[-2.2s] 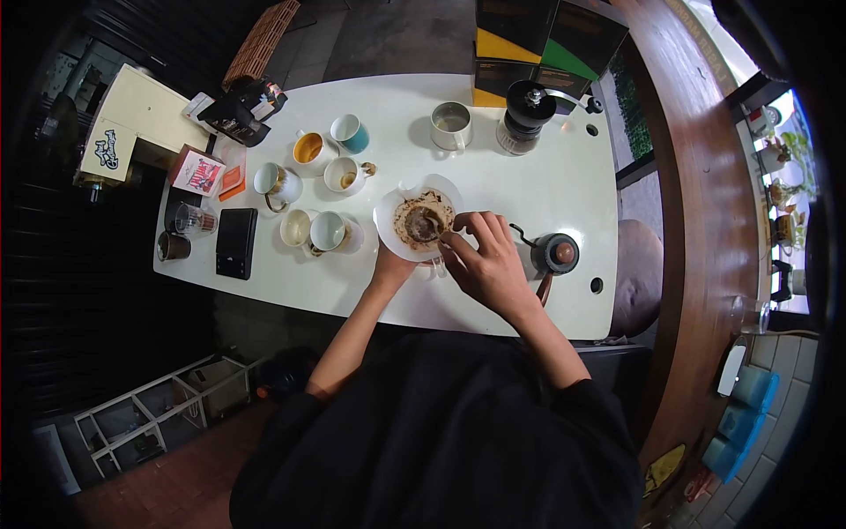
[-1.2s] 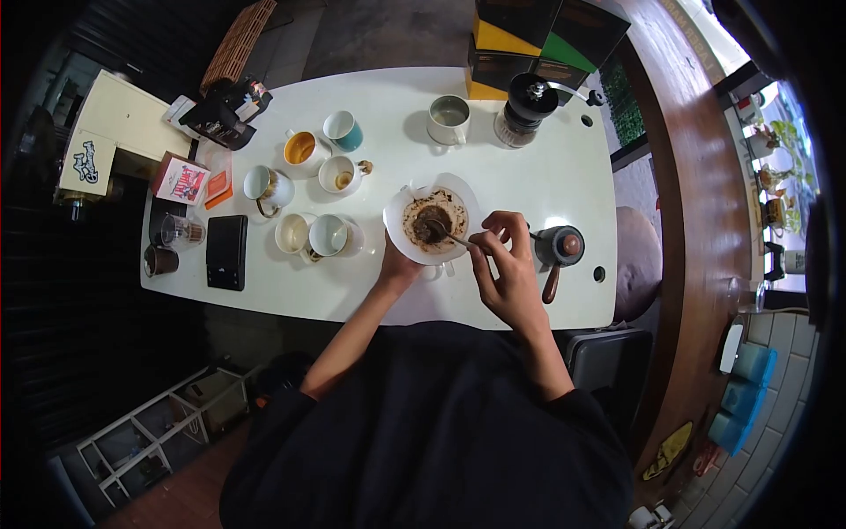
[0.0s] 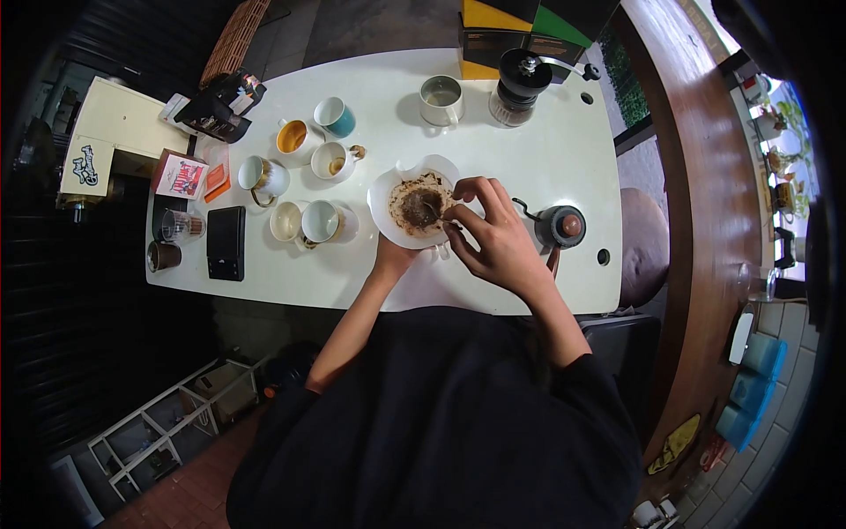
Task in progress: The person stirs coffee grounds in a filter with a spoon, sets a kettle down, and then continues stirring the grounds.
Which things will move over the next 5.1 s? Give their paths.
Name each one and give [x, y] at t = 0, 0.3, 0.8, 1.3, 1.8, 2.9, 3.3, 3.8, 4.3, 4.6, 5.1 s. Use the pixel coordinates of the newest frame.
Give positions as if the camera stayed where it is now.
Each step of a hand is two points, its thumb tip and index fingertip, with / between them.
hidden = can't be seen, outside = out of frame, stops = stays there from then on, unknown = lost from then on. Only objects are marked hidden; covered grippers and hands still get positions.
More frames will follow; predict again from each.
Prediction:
metal spoon: [438, 216] [442, 210] [434, 205] [433, 212] [427, 209] [430, 210] [421, 220] [434, 206] [432, 209] [436, 204] [432, 214]
right hand: [449, 235]/[449, 223] [464, 210]/[466, 205] [457, 222]/[458, 209] [452, 227]/[448, 213] [447, 234]/[443, 220] [456, 229]/[453, 218] [441, 241]/[440, 226] [452, 225]/[451, 211] [446, 223]/[449, 212] [455, 220]/[455, 209] [445, 233]/[443, 221]

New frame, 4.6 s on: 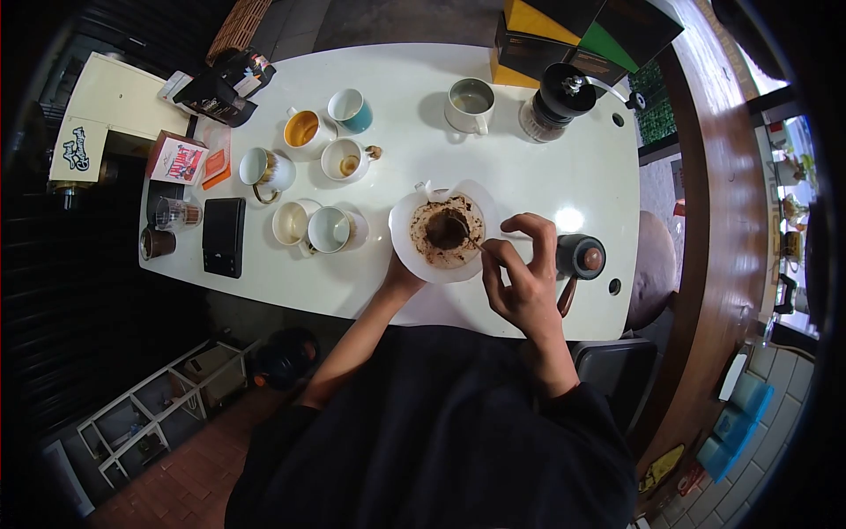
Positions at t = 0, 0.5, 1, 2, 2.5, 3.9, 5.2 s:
metal spoon: [467, 237] [460, 245] [458, 248] [462, 239] [466, 239] [457, 253] [454, 251]
right hand: [484, 255]/[488, 246] [472, 267]/[472, 256] [474, 268]/[477, 259] [481, 257]/[485, 249] [481, 260]/[485, 251] [478, 266]/[485, 285] [461, 267]/[481, 285]

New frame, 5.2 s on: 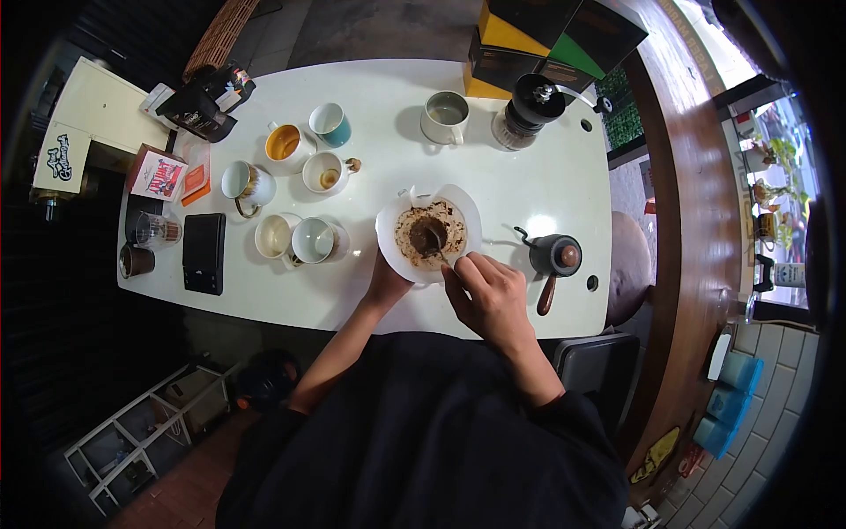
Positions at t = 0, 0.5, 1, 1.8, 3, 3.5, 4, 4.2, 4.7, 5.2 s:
metal spoon: [440, 251] [437, 254] [465, 233] [438, 254] [444, 246] stops
right hand: [447, 266]/[468, 282] [448, 274]/[472, 287] [475, 259]/[498, 271] [453, 266]/[472, 270] [458, 266]/[481, 271] [465, 268]/[458, 253] [459, 271]/[460, 260] [454, 274]/[456, 263] [452, 274]/[456, 266] [462, 263]/[468, 258]

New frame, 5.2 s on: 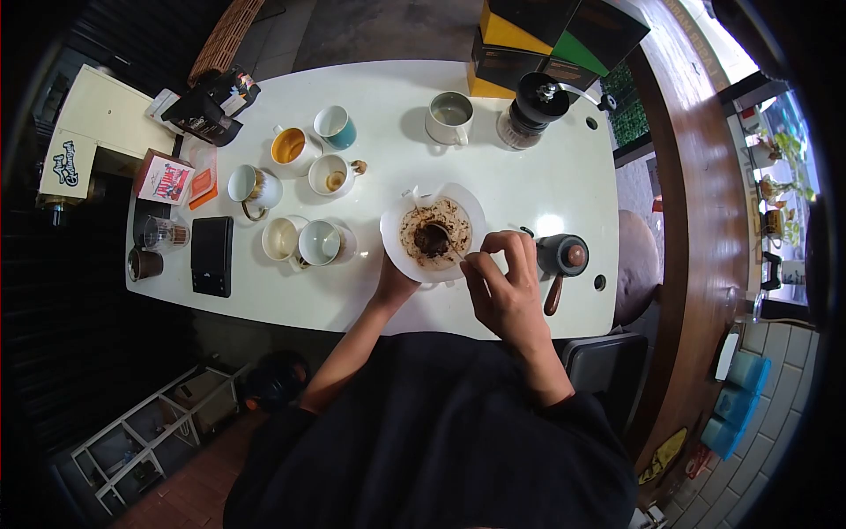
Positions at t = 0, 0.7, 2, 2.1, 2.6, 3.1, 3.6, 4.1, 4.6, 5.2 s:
right hand: [467, 264]/[472, 259] [472, 245]/[482, 244] [480, 237]/[485, 236] [482, 239]/[485, 237] [462, 259]/[470, 251] [461, 263]/[469, 252] [470, 257]/[481, 252] [479, 244]/[489, 245] [468, 247]/[484, 248] [463, 242]/[476, 241]

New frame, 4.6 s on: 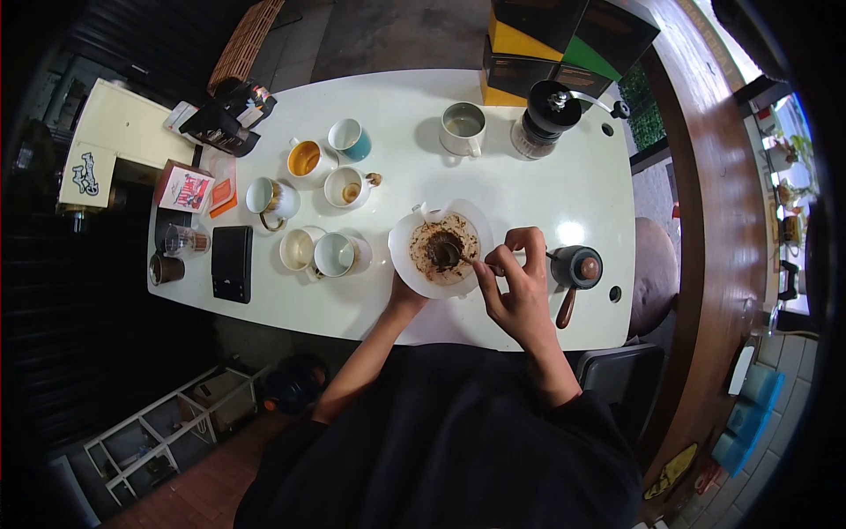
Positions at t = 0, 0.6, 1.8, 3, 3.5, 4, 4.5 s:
right hand: [474, 264]/[491, 265] [470, 260]/[482, 259] [479, 264]/[489, 263] [488, 252]/[496, 273] [496, 261]/[500, 284] [493, 253]/[498, 278] [493, 253]/[502, 279]

